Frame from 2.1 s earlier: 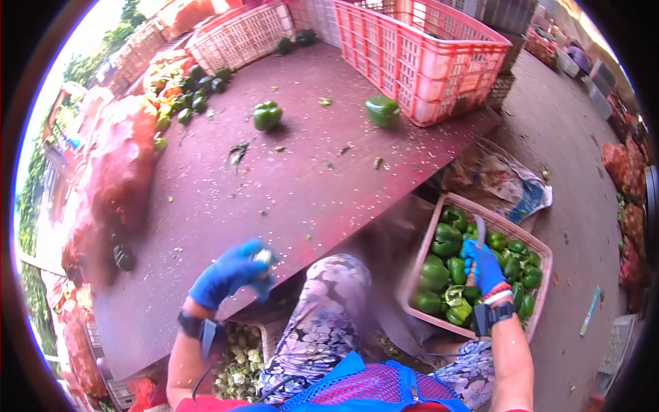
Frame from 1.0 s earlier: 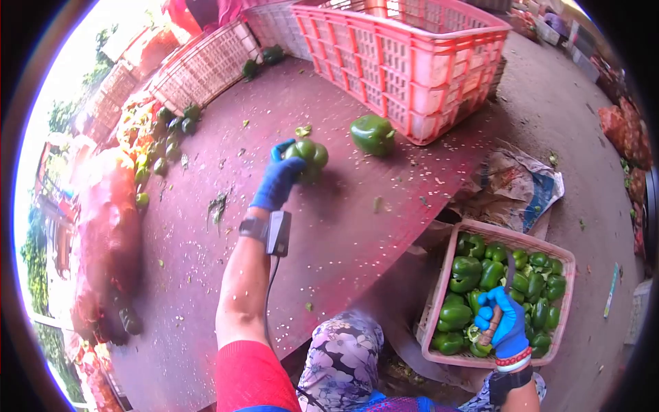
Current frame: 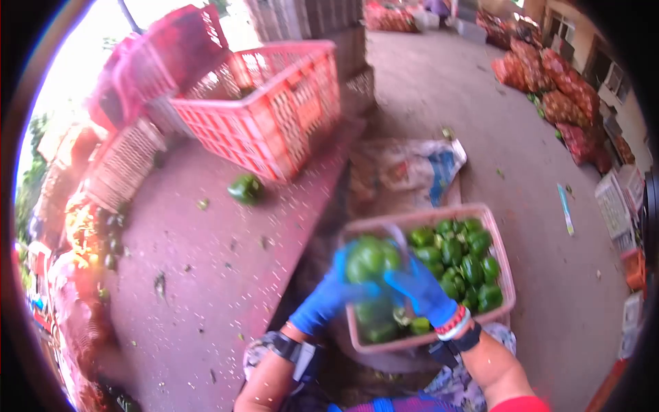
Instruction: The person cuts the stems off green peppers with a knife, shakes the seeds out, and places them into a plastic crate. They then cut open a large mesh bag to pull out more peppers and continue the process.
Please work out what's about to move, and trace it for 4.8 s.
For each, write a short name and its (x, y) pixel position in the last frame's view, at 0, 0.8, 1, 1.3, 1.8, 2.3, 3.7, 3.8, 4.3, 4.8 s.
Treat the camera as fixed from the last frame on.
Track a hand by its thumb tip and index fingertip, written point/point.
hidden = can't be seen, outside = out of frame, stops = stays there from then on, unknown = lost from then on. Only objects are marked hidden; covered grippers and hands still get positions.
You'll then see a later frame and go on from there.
curved knife with wooden handle: (399, 249) (418, 269) (397, 251) (383, 261) (389, 272) hidden (408, 262) (407, 263) (417, 264) (436, 228)
green bell pepper: (372, 262) (329, 242) (351, 242) (364, 247) (366, 253) (372, 255) (377, 273) (379, 273) (392, 290) (328, 245)
left hand: (375, 288)/(366, 246) (335, 250)/(346, 226) (358, 256)/(358, 233) (371, 263)/(354, 240) (374, 270)/(350, 248) (375, 272)/(358, 250) (392, 298)/(379, 258) (389, 298)/(372, 257) (372, 307)/(385, 266) (324, 245)/(322, 235)
right hand: (388, 277)/(384, 248) (421, 242)/(402, 239) (390, 271)/(396, 241) (389, 274)/(400, 238) (389, 274)/(402, 239) (393, 279)/(405, 243) (393, 297)/(392, 247) (391, 299)/(388, 248) (406, 307)/(387, 266) (437, 271)/(413, 234)

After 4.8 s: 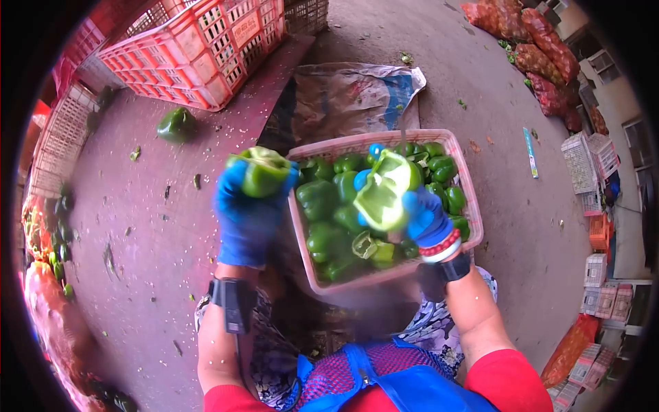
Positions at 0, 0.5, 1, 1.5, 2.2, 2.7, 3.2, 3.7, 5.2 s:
curved knife with wooden handle: (404, 146) (313, 164) (322, 150) (358, 183) (358, 256) (359, 244) (357, 198) (350, 159) (388, 161)
green bell pepper: (259, 172) (229, 178) (232, 174) (325, 187) (332, 211) (332, 204) (325, 210) (345, 162) hidden
left hand: (259, 175)/(257, 163) (239, 181)/(230, 164) (197, 167)/(224, 148) (318, 202)/(298, 164) (322, 214)/(319, 209) (322, 207)/(322, 200) (273, 165)/(281, 173) (238, 157)/(251, 169) (336, 208)/(339, 207)
right hand: (409, 200)/(373, 154) (314, 179)/(319, 170) (317, 170)/(322, 158) (340, 204)/(338, 196) (344, 228)/(330, 200) (344, 213)/(334, 202) (343, 210)/(332, 215) (346, 178)/(348, 158) (367, 175)/(364, 182)

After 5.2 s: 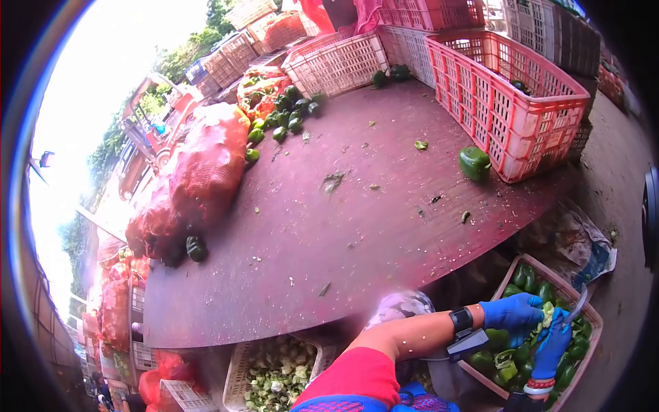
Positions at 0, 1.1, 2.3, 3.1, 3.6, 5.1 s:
curved knife with wooden handle: (574, 313) (552, 322) (549, 322) (580, 353) (574, 344) (535, 317)
green bell pepper: (474, 163) (474, 163) (474, 163) (474, 163) (475, 165) (539, 300)
left hand: (540, 317)/(539, 318) (530, 318)/(548, 299) (532, 331)/(534, 324) (346, 301)/(338, 292) (480, 159)/(469, 150) (532, 311)/(547, 275)
right hand: (559, 312)/(552, 316) (548, 316)/(539, 326) (538, 325)/(543, 323) (599, 335)/(592, 325) (579, 337)/(571, 332) (530, 328)/(551, 307)

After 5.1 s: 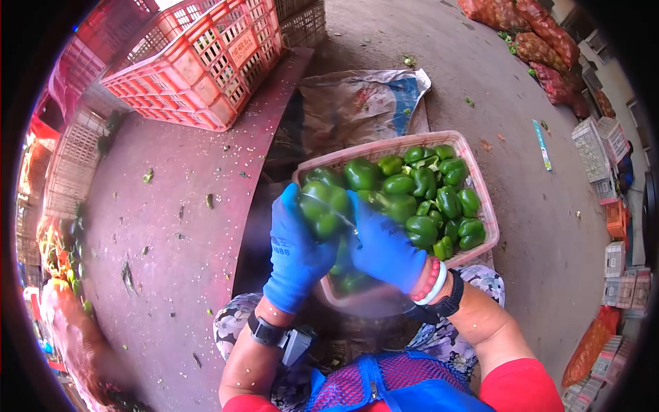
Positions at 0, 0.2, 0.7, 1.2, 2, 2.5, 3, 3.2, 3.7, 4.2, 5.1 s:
curved knife with wooden handle: (344, 220) (334, 202) hidden hidden (362, 226) (371, 229) (386, 235) (393, 240) (449, 238) (486, 215) (427, 266)
green bell pepper: (323, 208) (327, 208) (317, 210) (297, 202) (351, 243) (358, 253) (361, 271) (363, 277) (428, 264) (467, 241) (407, 221)
left hand: (329, 224)/(299, 184) (338, 228)/(297, 184) (324, 227)/(302, 194) (307, 220)/(282, 188) (357, 266)/(351, 221) (364, 273)/(362, 232) (351, 276)/(369, 248) (347, 277)/(367, 254) (348, 273)/(379, 246) (371, 279)/(328, 255) (361, 273)/(351, 246)
right hand: (350, 235)/(353, 194) (346, 229)/(353, 184) (344, 234)/(353, 185) (353, 227)/(355, 187) (359, 278)/(348, 221) (359, 277)/(358, 232) (383, 280)/(358, 220) (390, 287)/(361, 222) (458, 256)/(420, 232) (495, 227)/(465, 210) (431, 209)/(398, 218)

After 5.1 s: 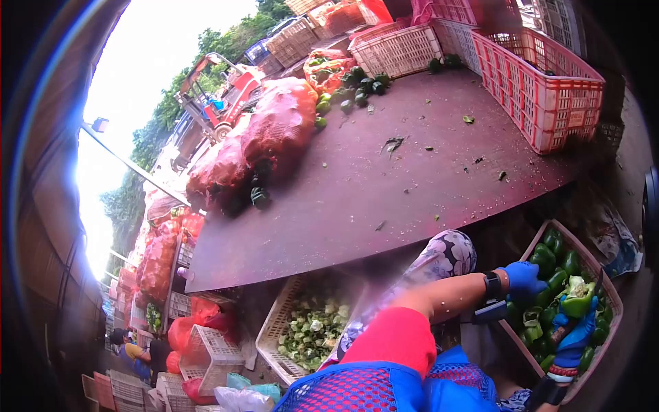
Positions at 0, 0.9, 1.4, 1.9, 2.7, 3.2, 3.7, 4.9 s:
curved knife with wooden handle: (560, 332) (565, 283) (566, 272) (593, 270) (569, 266) (587, 276) (566, 272) (570, 301)
green bell pepper: (578, 297) (551, 280) (550, 269) (585, 275) stops
left hand: (525, 305)/(538, 285) (554, 278)/(546, 269) (556, 237)/(551, 230) (553, 228)/(548, 228) (551, 291)/(553, 283) (561, 254)/(560, 261) (562, 260)/(560, 280) (378, 233)/(373, 244)
right hand: (593, 298)/(578, 287) (557, 279)/(560, 269) (562, 267)/(555, 255) (582, 272)/(594, 272) (555, 270)/(553, 273) (569, 273)/(577, 271) (553, 272)/(561, 268) (564, 295)/(562, 294)

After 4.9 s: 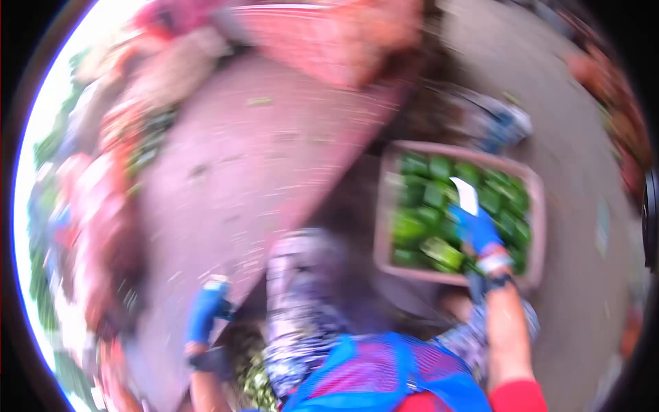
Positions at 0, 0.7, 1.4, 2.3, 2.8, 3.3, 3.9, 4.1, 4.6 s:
curved knife with wooden handle: (468, 211) (500, 223) (536, 228) (539, 228) (542, 230) (533, 227) (518, 221) (511, 213) (499, 209)
small pepper stem scrap: (395, 182) (395, 182) (395, 182) (395, 182) (395, 182) (395, 182) (393, 179) (394, 178) (383, 165)
left hand: (224, 289)/(230, 299) (413, 260)/(422, 246) (447, 261)/(458, 249) (477, 268)/(466, 259) (485, 260)/(487, 232) (485, 255)/(492, 225) (396, 183)/(393, 177) (390, 179)/(391, 173) (392, 169)/(393, 165)
right hand: (457, 210)/(454, 209) (501, 206)/(493, 210) (537, 220)/(529, 223) (540, 222)/(532, 224) (542, 224)/(536, 223) (536, 219)/(529, 222) (520, 211)/(510, 218) (512, 205)/(503, 213) (500, 198)/(492, 207)

